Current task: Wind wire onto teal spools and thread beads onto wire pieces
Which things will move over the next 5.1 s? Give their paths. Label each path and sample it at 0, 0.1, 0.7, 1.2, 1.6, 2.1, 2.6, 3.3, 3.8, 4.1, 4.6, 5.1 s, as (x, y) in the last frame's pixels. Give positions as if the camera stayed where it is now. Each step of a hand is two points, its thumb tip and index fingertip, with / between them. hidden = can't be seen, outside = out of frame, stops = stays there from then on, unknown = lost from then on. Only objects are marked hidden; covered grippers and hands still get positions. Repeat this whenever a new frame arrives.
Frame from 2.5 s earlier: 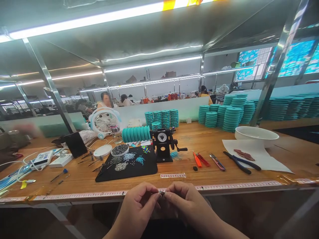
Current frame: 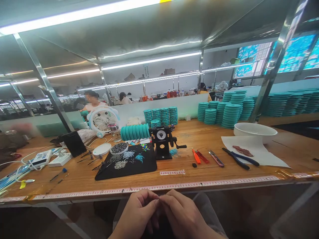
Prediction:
thin wire piece with small metal fitting: (159, 198) (159, 198) (158, 202) (159, 214) (161, 220) (162, 235) outside outside outside outside outside outside
left hand: (163, 196)/(161, 205) (162, 198)/(160, 205) (162, 201)/(158, 208) (156, 212)/(159, 222) (156, 218)/(161, 226) (161, 236)/(158, 238) outside outside outside unknown
right hand: (166, 205)/(158, 204) (166, 204)/(158, 205) (167, 207)/(158, 205) (164, 205)/(163, 220) (164, 223)/(166, 228) (166, 238)/outside outside outside outside outside outside outside

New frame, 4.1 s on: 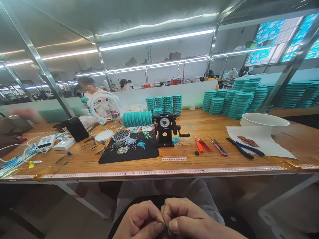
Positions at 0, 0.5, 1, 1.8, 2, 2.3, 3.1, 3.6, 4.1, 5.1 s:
thin wire piece with small metal fitting: (166, 226) (163, 221) (164, 221) (153, 199) (154, 200) (155, 201) (156, 205) (157, 205) (154, 202) (156, 201)
right hand: (174, 229)/(172, 229) (169, 223)/(169, 229) (170, 223)/(175, 225) (167, 190)/(163, 193) (163, 199)/(161, 197) (160, 204)/(162, 204) (162, 199)/(169, 204) (166, 194)/(174, 200) (172, 185)/(167, 188) (166, 193)/(172, 202)

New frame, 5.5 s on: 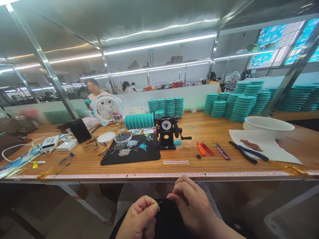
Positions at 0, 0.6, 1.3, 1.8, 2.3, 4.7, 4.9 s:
thin wire piece with small metal fitting: (159, 204) (159, 204) (156, 201) (162, 207) (162, 211) hidden (158, 192)
blue-handled pliers: (247, 151) (247, 151) (247, 151) (247, 151) (247, 151) (180, 183) (178, 186)
left hand: (157, 204)/(153, 212) (157, 203)/(153, 213) (153, 200)/(152, 210) (161, 207)/(158, 217) (160, 210)/(159, 222) unknown
right hand: (173, 192)/(176, 202) (178, 188)/(183, 198) (173, 196)/(170, 195) (169, 186)/(170, 190) (174, 193)/(176, 197) (185, 194)/(185, 202) (181, 193)/(185, 206)

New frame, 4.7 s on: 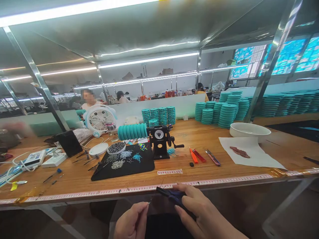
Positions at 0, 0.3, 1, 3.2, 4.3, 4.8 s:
thin wire piece with small metal fitting: hidden (152, 207) (154, 217) (150, 229) hidden hidden
blue-handled pliers: (172, 196) (170, 199) (167, 206) (165, 209) (167, 206) (165, 214)
right hand: (179, 207)/(180, 217) (175, 206)/(180, 221) (172, 218)/(178, 232) (169, 217)/(177, 231) (172, 212)/(184, 228) (166, 219)/(181, 232)

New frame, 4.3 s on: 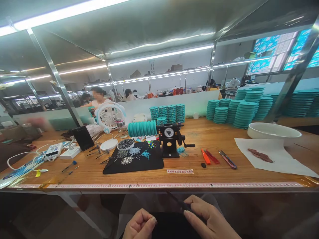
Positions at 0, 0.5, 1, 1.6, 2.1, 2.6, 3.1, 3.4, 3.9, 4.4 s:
thin wire piece with small metal fitting: hidden hidden (158, 219) (156, 219) (156, 218) (157, 214) (154, 213) (155, 214) (154, 215) (159, 215)
blue-handled pliers: (181, 205) (179, 212) (176, 206) (167, 208) (167, 210) (165, 231) (176, 204) (170, 216) (166, 227) (170, 214)
right hand: (184, 211)/(197, 229) (178, 218)/(193, 232) (180, 210)/(191, 228) (181, 210)/(185, 229) (182, 211)/(192, 230) (182, 230)/outside (185, 210)/(188, 228) (179, 221)/outside (174, 237)/outside (180, 216)/(186, 236)

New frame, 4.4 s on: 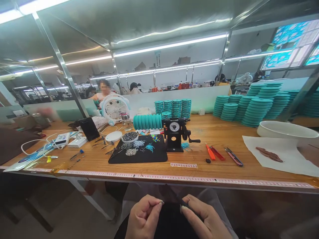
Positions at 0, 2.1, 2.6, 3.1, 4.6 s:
thin wire piece with small metal fitting: (163, 202) hidden hidden (190, 155) (175, 163)
blue-handled pliers: (180, 202) (284, 145) (291, 139) stops
metal thread snips: (234, 157) (234, 157) (229, 146) (210, 152) (188, 175)
right hand: (183, 205)/(188, 223) (244, 153)/(242, 161) (236, 148)/(238, 150) (206, 152)/(203, 154) (197, 171)/(189, 190)

